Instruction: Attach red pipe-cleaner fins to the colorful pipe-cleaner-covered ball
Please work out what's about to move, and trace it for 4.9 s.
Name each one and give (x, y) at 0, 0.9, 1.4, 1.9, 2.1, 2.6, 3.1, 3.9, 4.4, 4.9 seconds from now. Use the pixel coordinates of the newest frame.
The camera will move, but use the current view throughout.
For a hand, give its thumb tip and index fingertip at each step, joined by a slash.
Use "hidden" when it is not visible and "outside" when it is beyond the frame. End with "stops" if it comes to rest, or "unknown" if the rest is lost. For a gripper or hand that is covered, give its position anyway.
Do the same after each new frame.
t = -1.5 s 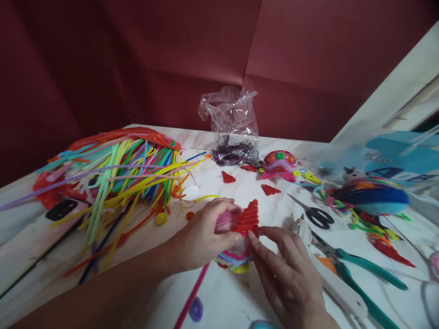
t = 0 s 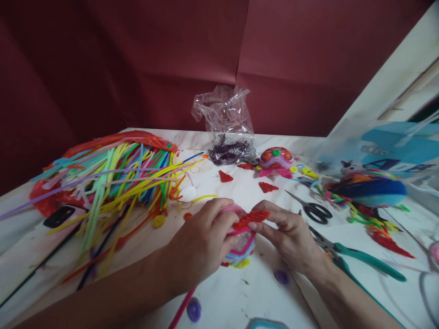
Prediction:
red pipe-cleaner fin: (251, 219) (252, 222) (252, 223) (253, 221) (252, 222) (246, 212) (246, 209) (243, 214) stops
long pink pipe cleaner: (184, 304) (188, 305) (206, 304) (205, 304) (206, 304) (183, 287) (169, 286) (197, 294) (181, 292) (176, 293)
left hand: (233, 232)/(240, 227) (232, 232)/(237, 241) (234, 235)/(241, 233) (234, 229)/(236, 236) (231, 228)/(237, 236) (226, 217)/(232, 226) (231, 216)/(229, 220) (229, 217)/(232, 219) (232, 217)/(231, 222) (235, 220)/(234, 219)
right hand: (250, 222)/(247, 231) (251, 222)/(242, 227) (251, 222)/(247, 232) (253, 224)/(244, 230) (251, 226)/(242, 228) (256, 216)/(251, 212) (248, 213)/(253, 224) (248, 223)/(252, 232) (246, 220)/(251, 224) (247, 214)/(248, 225)

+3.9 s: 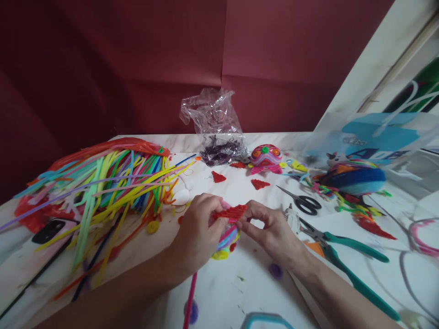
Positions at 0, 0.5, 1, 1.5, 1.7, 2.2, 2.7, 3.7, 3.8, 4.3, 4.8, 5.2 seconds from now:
colorful pipe-cleaner-covered ball: (225, 236) (224, 235) (226, 235) (227, 235) (227, 236) (224, 236) (223, 236) (221, 238) stops
long pink pipe cleaner: (191, 296) (174, 295) (169, 297) (167, 301) (167, 303) (169, 296) (219, 272) (244, 273) (247, 268) (230, 276) (241, 277) (227, 278)
right hand: (238, 221)/(242, 230) (236, 219)/(242, 223) (235, 213)/(238, 223) (236, 214)/(235, 222) (233, 216)/(235, 226) (242, 225)/(240, 229) (238, 222)/(237, 231) (245, 220)/(246, 213) (250, 211)/(255, 215) (240, 233)/(228, 238) (241, 232)/(236, 231) (233, 218)/(236, 222)

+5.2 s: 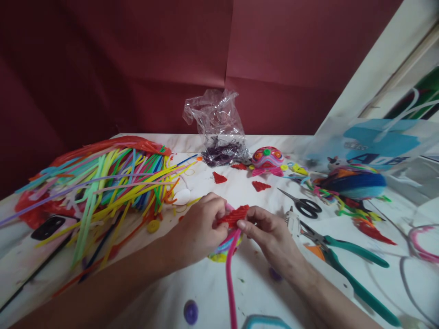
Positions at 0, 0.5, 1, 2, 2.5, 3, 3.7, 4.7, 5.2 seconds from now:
colorful pipe-cleaner-covered ball: (224, 241) (225, 241) (225, 240) (221, 239) (221, 242) (221, 240) (227, 240) (220, 264) (213, 263)
red pipe-cleaner fin: (236, 217) (236, 216) (234, 215) (229, 217) (230, 221) (228, 213) (230, 208) (211, 233) (193, 241)
long pink pipe cleaner: (230, 279) (215, 280) (219, 281) (172, 274) (182, 281) (180, 282) (193, 276) (199, 298) outside
left hand: (226, 222)/(220, 224) (227, 223)/(222, 225) (227, 225)/(225, 230) (209, 226)/(211, 235) (207, 234)/(210, 239) (210, 227)/(212, 235) (218, 228)/(218, 234) (203, 248)/(197, 232) unknown
right hand: (236, 218)/(238, 222) (241, 220)/(240, 227) (241, 220)/(242, 230) (239, 223)/(238, 232) (232, 232)/(235, 220) (235, 225)/(235, 210) (238, 211)/(234, 213) (216, 227)/(215, 222) (203, 238)/(199, 224)

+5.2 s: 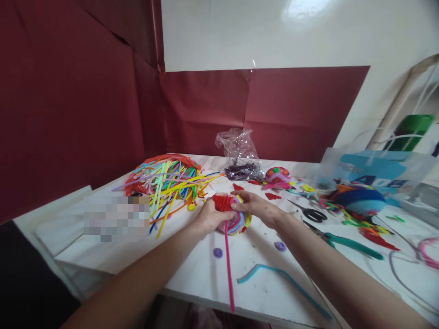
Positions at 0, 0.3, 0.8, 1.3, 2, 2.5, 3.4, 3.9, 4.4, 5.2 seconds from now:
colorful pipe-cleaner-covered ball: (235, 218) (237, 214) (248, 212) (241, 209) (240, 207) (240, 207) (239, 208) (239, 204) stops
red pipe-cleaner fin: (223, 203) (227, 204) (242, 222) (235, 221) (238, 222) (240, 224) (239, 226) (239, 222) stops
long pink pipe cleaner: (228, 265) (246, 262) (269, 239) (266, 236) (270, 228) (278, 227) (273, 223) (276, 220) (279, 213) (278, 221)
right hand: (230, 199)/(227, 196) (232, 197)/(230, 191) (246, 216)/(231, 196) (237, 207)/(229, 191) (259, 218)/(251, 201) (250, 215)/(253, 223) (247, 215)/(251, 224) (249, 212)/(252, 223) (247, 207)/(253, 217) (247, 211)/(252, 219)

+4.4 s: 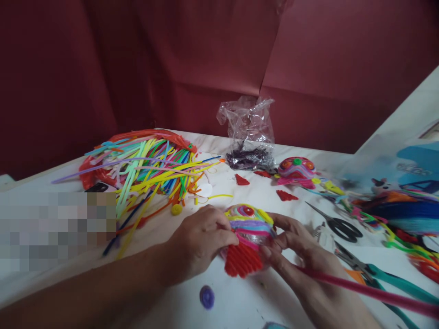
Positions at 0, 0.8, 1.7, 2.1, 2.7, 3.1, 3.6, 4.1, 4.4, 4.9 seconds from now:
long pink pipe cleaner: (343, 284) (335, 296) (333, 308) (358, 289) (337, 247) (345, 254) (338, 290) (340, 274) (341, 223) (318, 198)
left hand: (233, 237)/(236, 245) (229, 239)/(241, 245) (236, 250)/(247, 239) (238, 247)/(249, 236) (240, 233)/(244, 238) (241, 236)/(244, 240) (238, 239)/(236, 219) (246, 240)/(248, 195) (242, 243)/(249, 205) (240, 240)/(247, 206)
right hand: (264, 242)/(272, 260) (262, 247)/(270, 261) (267, 262)/(263, 263) (263, 240)/(269, 245) (260, 239)/(261, 224) (266, 239)/(267, 250) (261, 249)/(261, 260) (279, 230)/(273, 243) (283, 208)/(293, 242) (260, 246)/(262, 260)

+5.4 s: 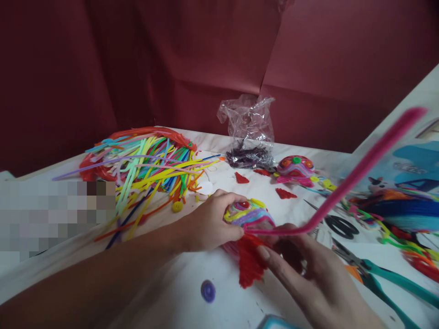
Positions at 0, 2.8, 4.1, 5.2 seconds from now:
colorful pipe-cleaner-covered ball: (248, 224) (249, 229) (254, 225) (253, 269)
red pipe-cleaner fin: (251, 260) (273, 270) (264, 236) (238, 227)
long pink pipe cleaner: (338, 196) (327, 212) (317, 183) (364, 231)
left hand: (241, 231)/(248, 203) (253, 227)/(250, 212) (258, 255)/(239, 197) (246, 286)/(249, 260)
right hand: (265, 248)/(265, 250) (284, 269)/(260, 247) (265, 248)/(250, 227) (292, 268)/(286, 266)

